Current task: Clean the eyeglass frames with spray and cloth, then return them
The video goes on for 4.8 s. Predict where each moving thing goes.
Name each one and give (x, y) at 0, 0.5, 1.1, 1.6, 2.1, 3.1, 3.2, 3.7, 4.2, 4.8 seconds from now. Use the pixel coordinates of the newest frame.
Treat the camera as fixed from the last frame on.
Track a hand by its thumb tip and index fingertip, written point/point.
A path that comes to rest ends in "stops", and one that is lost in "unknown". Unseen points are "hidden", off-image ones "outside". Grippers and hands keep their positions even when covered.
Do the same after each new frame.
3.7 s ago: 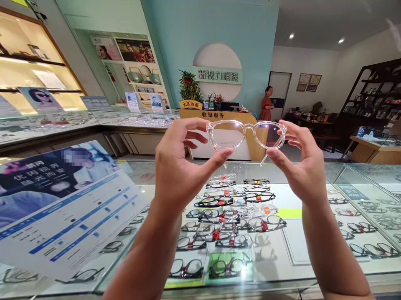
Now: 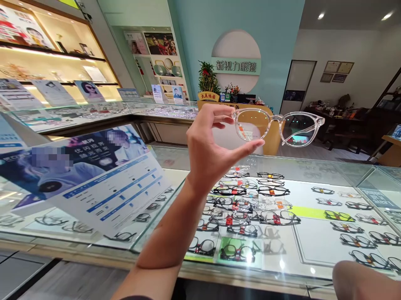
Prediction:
clear round eyeglasses: (277, 126) (275, 124) (275, 126) (270, 124) (274, 131) (269, 128) (269, 128) (268, 129) (264, 131) (262, 129)
left hand: (263, 144)/(236, 113) (259, 148)/(233, 112) (259, 148)/(234, 112) (259, 143)/(229, 116) (265, 154)/(242, 114) (264, 146)/(233, 105) (266, 147)/(234, 106) (261, 143)/(231, 106) (265, 149)/(230, 116) (258, 136)/(228, 118)

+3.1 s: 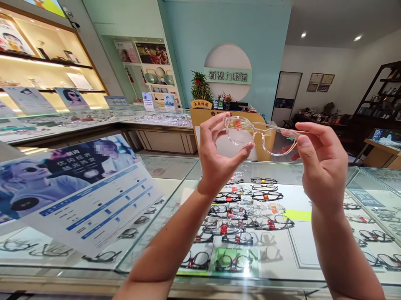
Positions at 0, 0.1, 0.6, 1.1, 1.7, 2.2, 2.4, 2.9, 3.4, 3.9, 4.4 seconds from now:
clear round eyeglasses: (259, 136) (259, 136) (259, 137) (257, 138) (257, 137) (252, 157) (252, 166) (252, 163) (255, 163) (256, 173) (262, 177)
left hand: (256, 152)/(226, 115) (258, 153)/(227, 116) (254, 149)/(224, 116) (257, 155)/(223, 125) (250, 143)/(221, 126) (243, 144)/(253, 137) (245, 148)/(257, 150) (251, 146)/(250, 156) (221, 124)/(208, 132) (242, 136)/(227, 147) (250, 148)/(227, 170)
right hand: (298, 134)/(294, 129) (299, 134)/(293, 129) (294, 134)/(288, 134) (285, 134)/(279, 138) (288, 131)/(283, 134) (286, 136)/(285, 161) (263, 156)/(269, 169) (256, 156)/(250, 158) (266, 163)/(262, 164) (266, 172)/(263, 172) (263, 167)/(264, 169)

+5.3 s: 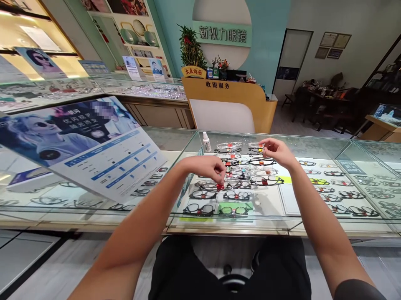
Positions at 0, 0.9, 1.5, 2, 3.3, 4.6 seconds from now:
gray-rimmed eyeglasses with red tag: (220, 187) (245, 146) (246, 146) (251, 148) stops
left hand: (222, 184)/(217, 182) (245, 146)/(240, 151) (247, 151)/(241, 148) (250, 155)/(247, 152) (249, 152)/(244, 150) (250, 155)/(245, 149)
right hand: (260, 152)/(258, 145) (247, 157)/(248, 155) (253, 150)/(255, 153) (258, 147)/(271, 139) (260, 153)/(264, 134) (245, 163)/(244, 151)

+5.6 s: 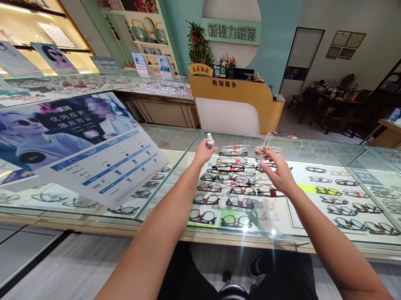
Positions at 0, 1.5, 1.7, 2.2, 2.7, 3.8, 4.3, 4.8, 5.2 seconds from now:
small white spray bottle: (210, 142) (248, 162) (237, 151) (200, 140) (203, 143) stops
beige cleaning cloth: (194, 165) (194, 165) (194, 165) hidden hidden (192, 169) (196, 159) (238, 162) (251, 166)
left hand: (217, 147)/(212, 141) (257, 160)/(246, 165) (245, 146)/(239, 154) (206, 143)/(203, 141) (208, 147)/(205, 146) (206, 159)/(198, 155) (196, 148)/(190, 147) (236, 152)/(229, 149) (249, 160)/(244, 155)
right hand: (259, 162)/(256, 150) (260, 163)/(254, 156) (261, 162)/(256, 156) (265, 158)/(261, 152) (265, 160)/(261, 154) (266, 160)/(262, 153) (265, 159)/(262, 154) (268, 159)/(261, 152) (272, 158)/(262, 151)

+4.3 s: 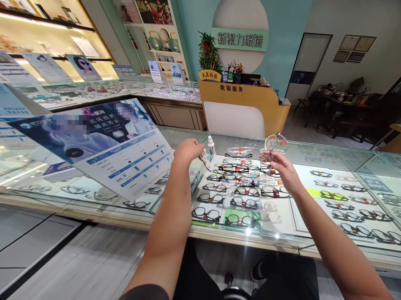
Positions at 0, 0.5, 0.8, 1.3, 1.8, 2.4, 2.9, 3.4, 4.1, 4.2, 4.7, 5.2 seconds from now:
gray-rimmed eyeglasses with red tag: (271, 150) (270, 151) (271, 152) (268, 152) (274, 154) (276, 155) (275, 154) (277, 154) (277, 151) (274, 151) (270, 152) (261, 144)
beige cleaning cloth: (204, 160) (241, 163) (254, 167) (250, 162) (262, 172) (261, 168) (257, 166) (258, 157) (269, 168) (267, 170) (262, 175) (253, 168)
left hand: (204, 149)/(199, 149) (241, 153)/(235, 151) (253, 161)/(248, 156) (253, 157)/(248, 153) (259, 163)/(263, 170) (271, 170)/(265, 169) (254, 150)/(256, 157) (263, 171)/(272, 154) (255, 168)/(263, 151) (260, 156)/(259, 151) (264, 168)/(260, 173) (261, 156)/(254, 160)
right hand: (268, 161)/(265, 156) (272, 160)/(264, 154) (274, 159)/(266, 153) (268, 164)/(264, 159) (280, 156)/(269, 151) (281, 153)/(270, 149) (279, 155)/(271, 151) (271, 157)/(266, 152) (267, 161)/(265, 153) (265, 164)/(263, 154) (264, 167)/(256, 157) (275, 154)/(273, 183)

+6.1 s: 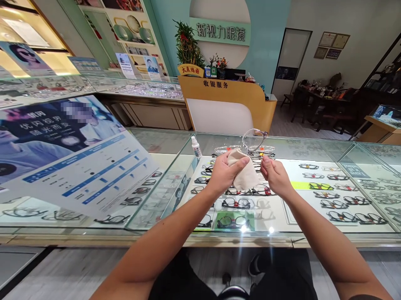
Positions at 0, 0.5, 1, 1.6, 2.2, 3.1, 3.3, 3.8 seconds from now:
gray-rimmed eyeglasses with red tag: (251, 146) (260, 152) (261, 151) (248, 155) (252, 160) (263, 153) (263, 153) (260, 155)
beige cleaning cloth: (244, 170) (254, 177) (254, 170) (244, 167) (242, 165) (188, 149) (180, 168) (180, 174)
left hand: (252, 156)/(243, 160) (265, 173)/(258, 170) (251, 155)/(249, 168) (256, 166)/(252, 160) (255, 168)/(251, 161) (185, 136)/(183, 137) (188, 151)/(183, 154) (220, 145)/(217, 153)
right hand: (263, 155)/(267, 175) (259, 156)/(252, 161) (261, 156)/(254, 158) (252, 167)/(250, 175) (254, 166)/(249, 174) (268, 153)/(263, 163) (268, 154)/(262, 164) (267, 160)/(262, 168)

